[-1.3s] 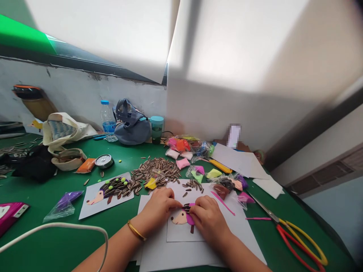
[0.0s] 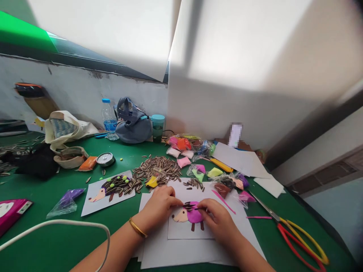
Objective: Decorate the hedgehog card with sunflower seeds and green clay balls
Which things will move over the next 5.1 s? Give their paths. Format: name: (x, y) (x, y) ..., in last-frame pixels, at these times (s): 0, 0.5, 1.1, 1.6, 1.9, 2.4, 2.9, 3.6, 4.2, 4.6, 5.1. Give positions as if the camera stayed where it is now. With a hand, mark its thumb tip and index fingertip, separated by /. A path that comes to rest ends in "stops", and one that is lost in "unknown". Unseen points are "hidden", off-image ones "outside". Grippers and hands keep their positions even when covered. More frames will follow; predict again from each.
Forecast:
left hand: (176, 204)/(184, 206) (176, 204)/(184, 206) (177, 204)/(184, 206) (176, 203)/(184, 205) (173, 204)/(183, 205) (179, 212)/(187, 212) (181, 213)/(187, 213) (180, 206)/(183, 205) (184, 206)/(183, 207) (184, 206)/(184, 208) (177, 205)/(183, 198)
right hand: (202, 208)/(197, 209) (197, 211)/(195, 215) (196, 210)/(194, 215) (196, 211)/(194, 215) (201, 208)/(197, 210) (200, 211)/(192, 209) (199, 211)/(191, 210) (201, 205)/(195, 202) (197, 203)/(193, 205) (196, 204)/(192, 205) (211, 194)/(205, 192)

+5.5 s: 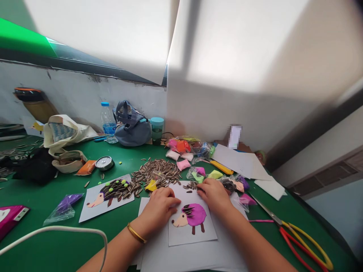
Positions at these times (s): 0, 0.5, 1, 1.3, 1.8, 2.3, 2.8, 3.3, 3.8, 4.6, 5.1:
striped sunflower seed: (197, 188) (194, 197) (193, 200) (194, 200) (194, 201) (190, 205) (188, 206) stops
striped sunflower seed: hidden hidden hidden hidden hidden (186, 187) (186, 187) (186, 187) (186, 187) (185, 187) (199, 209)
right hand: (199, 190)/(197, 188) (200, 198)/(193, 197) (199, 201)/(192, 200) (199, 199)/(194, 199) (199, 200)/(193, 200) (197, 203)/(191, 204) (194, 204)/(189, 206) (193, 204)/(188, 206) (193, 205)/(187, 207) (186, 185)/(185, 187) (203, 210)/(198, 209)

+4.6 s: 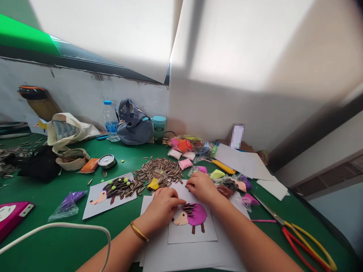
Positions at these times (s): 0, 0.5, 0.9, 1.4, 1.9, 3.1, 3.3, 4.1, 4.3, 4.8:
striped sunflower seed: (187, 186) (201, 208) (195, 210) (194, 210) (193, 211) (193, 211) (193, 211) hidden hidden hidden
striped sunflower seed: hidden (191, 184) (191, 184) (191, 184) (191, 184) (194, 186) (201, 202) (197, 207) stops
right hand: (188, 184)/(187, 186) (205, 209)/(200, 208) (202, 211)/(196, 211) (200, 211)/(195, 213) (198, 212)/(194, 214) (202, 188)/(194, 186) (206, 200)/(201, 201) (201, 208)/(198, 210) stops

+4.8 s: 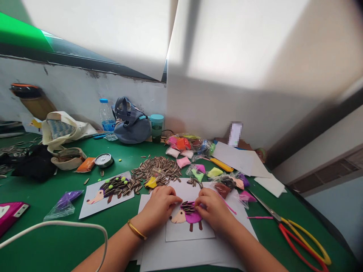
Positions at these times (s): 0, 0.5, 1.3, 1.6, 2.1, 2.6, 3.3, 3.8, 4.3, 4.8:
striped sunflower seed: hidden hidden (198, 190) (200, 197) (196, 200) (197, 202) (194, 203) stops
striped sunflower seed: hidden hidden hidden hidden hidden hidden (202, 185) (202, 185) (203, 188) (200, 196)
right hand: (198, 206)/(195, 208) (201, 192)/(199, 195) (201, 188)/(199, 192) (204, 198)/(200, 196) (201, 201)/(198, 204) (201, 202)/(199, 206) (198, 203)/(196, 207) (204, 197)/(200, 199) (206, 190)/(205, 192) (203, 196)/(200, 199)

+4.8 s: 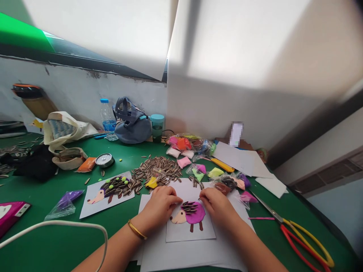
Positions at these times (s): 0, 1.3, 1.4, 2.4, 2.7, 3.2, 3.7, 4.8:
striped sunflower seed: (200, 196) (194, 202) (194, 202) (194, 202) (194, 202) hidden hidden hidden
striped sunflower seed: hidden hidden hidden (206, 187) (195, 210) (191, 214) stops
right hand: (204, 197)/(201, 200) (200, 202)/(195, 204) (200, 202)/(194, 204) (209, 188)/(205, 190) (202, 211)/(195, 208) (196, 215)/(192, 218) stops

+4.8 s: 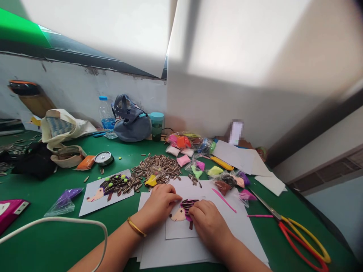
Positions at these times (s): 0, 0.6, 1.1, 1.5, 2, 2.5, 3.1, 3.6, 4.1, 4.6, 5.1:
striped sunflower seed: (200, 184) (200, 183) (200, 197) (197, 215) (190, 217) (190, 218) (189, 216) (189, 216) (188, 216) (189, 216) hidden
left hand: (176, 201)/(183, 201) (177, 201)/(183, 202) (176, 202)/(183, 202) (176, 202)/(183, 202) (176, 202)/(183, 201) (176, 202)/(183, 201) (176, 202)/(183, 202) (176, 202)/(183, 201) (176, 201)/(183, 201) (176, 200)/(183, 201) (177, 212)/(183, 211)
right hand: (194, 213)/(190, 218) (202, 183)/(201, 183) (205, 198)/(200, 198) (202, 215)/(198, 217) (205, 206)/(203, 209) (193, 218)/(191, 217) (193, 213)/(193, 216) stops

